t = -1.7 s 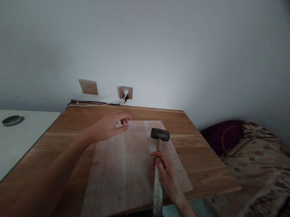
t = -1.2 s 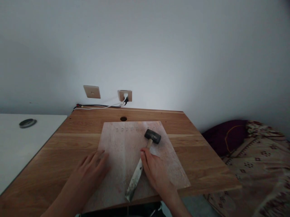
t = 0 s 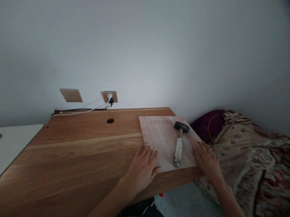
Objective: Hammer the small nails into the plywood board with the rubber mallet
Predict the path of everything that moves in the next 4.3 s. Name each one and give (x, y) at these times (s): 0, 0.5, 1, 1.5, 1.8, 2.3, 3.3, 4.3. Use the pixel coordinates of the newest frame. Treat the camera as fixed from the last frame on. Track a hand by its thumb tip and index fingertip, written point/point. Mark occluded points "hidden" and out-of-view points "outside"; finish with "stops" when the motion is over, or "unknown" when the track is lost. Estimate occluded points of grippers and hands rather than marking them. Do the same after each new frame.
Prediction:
rubber mallet with black head and white handle: (179, 142) (179, 142) (179, 142) (122, 152) (130, 151) (134, 151) stops
pale plywood board: (169, 140) (161, 142) (125, 148) (120, 150) stops
left hand: (160, 168)/(158, 153) (146, 169)/(146, 156) (93, 170)/(96, 166) (101, 139)/(102, 133) (100, 140)/(99, 133) (103, 127)/(105, 129) (107, 127)/(109, 128) (114, 126)/(114, 127)
right hand: (194, 150)/(196, 142) (194, 156)/(188, 148) (159, 160)/(158, 155) (126, 158)/(119, 152) (132, 159)/(126, 153) (140, 119)/(141, 121) (132, 123)/(134, 122) (127, 125)/(128, 126)

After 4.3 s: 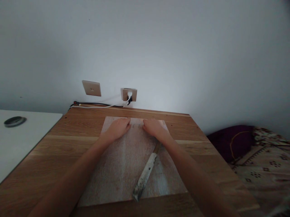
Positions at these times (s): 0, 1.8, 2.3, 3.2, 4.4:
pale plywood board: (135, 154) (135, 154) (135, 154) (128, 150) (127, 156)
bunch of small metal nails: (136, 126) (134, 134) (142, 139) (145, 147) (145, 147)
left hand: (129, 125)/(129, 127) (138, 122)/(139, 126) (145, 138)/(145, 142) (86, 182)/(90, 163) (74, 191)/(88, 186)
right hand: (143, 126)/(143, 128) (131, 122)/(128, 125) (154, 128)/(151, 127) (160, 165)/(161, 155) (167, 169)/(164, 161)

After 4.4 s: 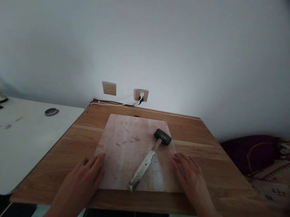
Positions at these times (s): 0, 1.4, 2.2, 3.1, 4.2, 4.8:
rubber mallet with black head and white handle: (150, 156) (197, 161) (198, 159) (197, 154) (195, 156) (194, 155)
pale plywood board: (137, 149) (156, 157) stops
left hand: (94, 171)/(104, 169) (159, 137)/(162, 136) (172, 131)/(175, 131) (171, 132)/(176, 127) (163, 138)/(166, 137) (161, 131)/(164, 133)
right hand: (174, 165)/(172, 159) (187, 160)/(189, 147) (188, 159)/(183, 150) (186, 148)/(183, 148) (185, 149)/(183, 155) (184, 150)/(184, 156)

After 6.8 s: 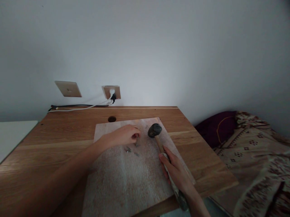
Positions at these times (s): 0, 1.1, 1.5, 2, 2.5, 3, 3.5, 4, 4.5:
rubber mallet with black head and white handle: (165, 159) (162, 155) (156, 150) (164, 160) (164, 161) (157, 154) (151, 150) (159, 155) (154, 154)
left hand: (135, 138)/(137, 141) (139, 128)/(142, 125) (133, 131)/(136, 129) (136, 143)/(137, 144) (132, 129)/(134, 131) (133, 129)/(137, 125) (131, 138)/(133, 136) (128, 130)/(133, 130) (127, 129)/(130, 129)
right hand: (159, 154)/(157, 148) (155, 150)/(153, 147) (149, 145)/(146, 141) (157, 156)/(156, 149) (157, 156)/(157, 149) (151, 149)/(148, 144) (144, 146)/(142, 140) (151, 150)/(150, 150) (146, 149)/(145, 147)

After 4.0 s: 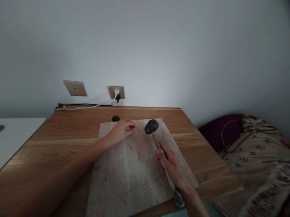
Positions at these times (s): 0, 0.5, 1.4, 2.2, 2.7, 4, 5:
rubber mallet with black head and white handle: (162, 156) (157, 154) (151, 151) (150, 149) (149, 150) (144, 152) (153, 148)
left hand: (132, 130)/(136, 130) (130, 128)/(133, 129) (131, 129)/(135, 125) (132, 146)/(136, 148) (126, 130)/(129, 130) (124, 132)/(129, 123) (121, 129)/(123, 129)
right hand: (154, 150)/(153, 150) (149, 149)/(148, 148) (143, 147)/(140, 144) (143, 143)/(142, 141) (143, 144)/(141, 143) (136, 150)/(135, 142) (147, 141)/(147, 146)

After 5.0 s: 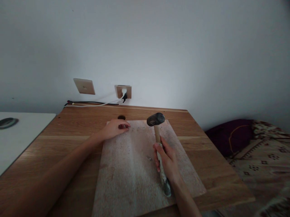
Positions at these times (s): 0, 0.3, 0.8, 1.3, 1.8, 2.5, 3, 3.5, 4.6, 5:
rubber mallet with black head and white handle: (159, 149) (158, 149) (144, 151) (154, 148) (161, 151) (146, 153) (137, 152) (163, 163) (186, 155) (186, 155)
pale plywood board: (143, 162) (143, 162) (143, 162) (143, 162) (143, 162) (143, 162) (143, 162) (143, 162) (173, 154) (185, 153)
left hand: (127, 128)/(129, 128) (127, 129)/(129, 129) (127, 131)/(130, 124) (132, 139)/(134, 136) (145, 155)/(145, 156) (123, 131)/(124, 130) (120, 131)/(123, 122) (122, 132)/(124, 124) (147, 147)/(149, 141) (167, 159)/(167, 148)
right hand: (154, 142)/(154, 147) (152, 143)/(151, 146) (137, 147)/(133, 140) (147, 143)/(145, 139) (155, 144)/(156, 149) (138, 148)/(137, 146) (129, 148)/(126, 143) (158, 154)/(154, 150) (201, 159)/(197, 152) (221, 162)/(221, 156)

